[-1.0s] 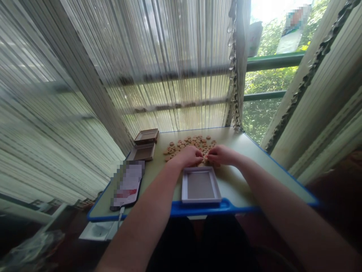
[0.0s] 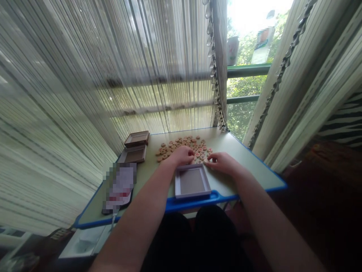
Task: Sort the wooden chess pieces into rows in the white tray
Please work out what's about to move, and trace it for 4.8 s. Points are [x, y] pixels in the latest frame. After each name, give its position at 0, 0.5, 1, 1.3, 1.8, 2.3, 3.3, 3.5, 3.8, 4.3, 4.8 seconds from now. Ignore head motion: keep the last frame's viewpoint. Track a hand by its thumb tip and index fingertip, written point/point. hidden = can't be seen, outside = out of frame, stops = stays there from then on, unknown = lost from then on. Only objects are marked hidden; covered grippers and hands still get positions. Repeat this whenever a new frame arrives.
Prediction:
left hand: [193, 158]/[194, 158] [196, 158]/[195, 159] [195, 160]/[195, 157] [194, 158]/[195, 156] [196, 159]/[197, 159] [186, 160]/[188, 158] [180, 163]/[182, 161] stops
right hand: [206, 163]/[208, 163] [209, 163]/[210, 165] [211, 162]/[211, 162] [209, 161]/[211, 162] [211, 159]/[211, 159] [196, 159]/[194, 159] [188, 163]/[187, 161] [187, 162]/[186, 160] [187, 162]/[186, 160] [187, 161]/[186, 160] [186, 158]/[186, 158]

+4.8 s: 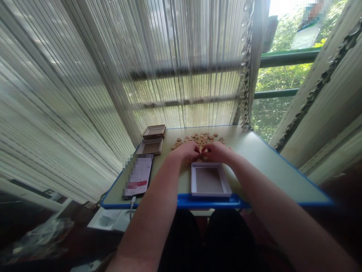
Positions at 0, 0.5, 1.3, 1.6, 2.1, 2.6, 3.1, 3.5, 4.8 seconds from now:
right hand: [202, 154]/[202, 154] [206, 154]/[203, 152] [207, 159]/[207, 156] [209, 157]/[207, 156] [208, 161]/[206, 159] [210, 161]/[208, 161] [208, 157]/[204, 156] [209, 158]/[205, 156] [220, 143]/[218, 144]

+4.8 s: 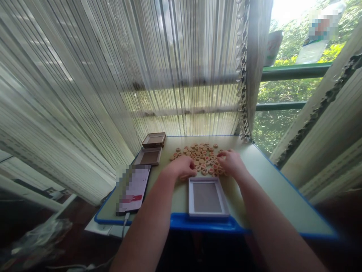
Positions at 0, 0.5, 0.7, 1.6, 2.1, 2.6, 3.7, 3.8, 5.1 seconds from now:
left hand: [195, 175]/[193, 173] [192, 172]/[195, 170] [192, 174]/[198, 172] [196, 163]/[197, 162] [200, 162]/[200, 161] [196, 165]/[197, 164] [195, 166]/[196, 165] [194, 166]/[197, 164] [190, 173]/[188, 174]
right hand: [220, 157]/[218, 157] [208, 157]/[205, 158] [209, 157]/[206, 158] [202, 162]/[202, 160] [203, 163]/[200, 161] [201, 163]/[198, 163] [200, 164]/[198, 163] [201, 163]/[198, 163] [192, 169]/[192, 168]

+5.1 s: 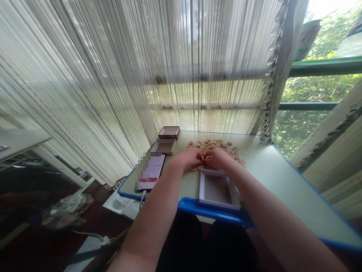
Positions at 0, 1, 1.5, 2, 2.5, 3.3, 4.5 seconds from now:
round wooden chess piece: hidden hidden [193, 170] [199, 170] [197, 168] [196, 166] [200, 170]
left hand: [202, 164]/[200, 165] [202, 162]/[199, 161] [198, 162]/[200, 161] [194, 170]/[192, 165] [195, 169]/[191, 167] [194, 164]/[193, 166] [193, 164]/[189, 163]
right hand: [204, 161]/[204, 160] [206, 161]/[205, 159] [207, 159]/[205, 159] [203, 171]/[201, 173] [198, 169]/[198, 168] [198, 168]/[198, 167] [206, 164]/[203, 165]

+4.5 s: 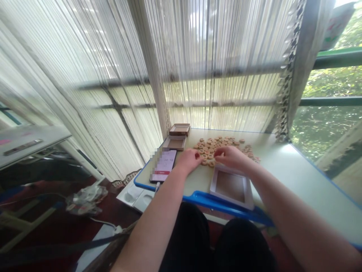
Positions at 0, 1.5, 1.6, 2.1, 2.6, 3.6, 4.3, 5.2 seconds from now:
left hand: [204, 158]/[199, 158] [197, 154]/[197, 150] [197, 153]/[197, 150] [196, 156]/[198, 153] [195, 155]/[198, 153] [195, 155]/[195, 156] [197, 148]/[195, 149] [194, 148]/[197, 149]
right hand: [218, 158]/[214, 159] [215, 155]/[212, 156] [215, 155]/[212, 155] [218, 154]/[214, 155] [218, 154]/[215, 155] [200, 154]/[197, 154] [205, 146]/[198, 147] [207, 150]/[205, 148]

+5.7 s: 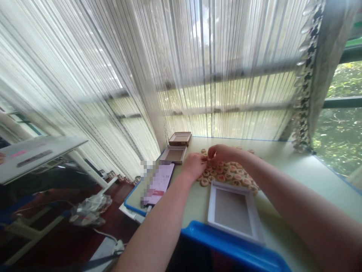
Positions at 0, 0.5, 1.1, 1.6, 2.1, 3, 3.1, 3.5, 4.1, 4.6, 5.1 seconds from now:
right hand: [212, 163]/[209, 159] [217, 165]/[212, 162] [216, 165]/[214, 163] [217, 168]/[214, 166] [219, 166]/[214, 164] [213, 161]/[215, 161] [214, 161]/[214, 161] [211, 158]/[211, 156] [210, 153]/[213, 156] [214, 155]/[214, 154] [214, 156]/[215, 158]

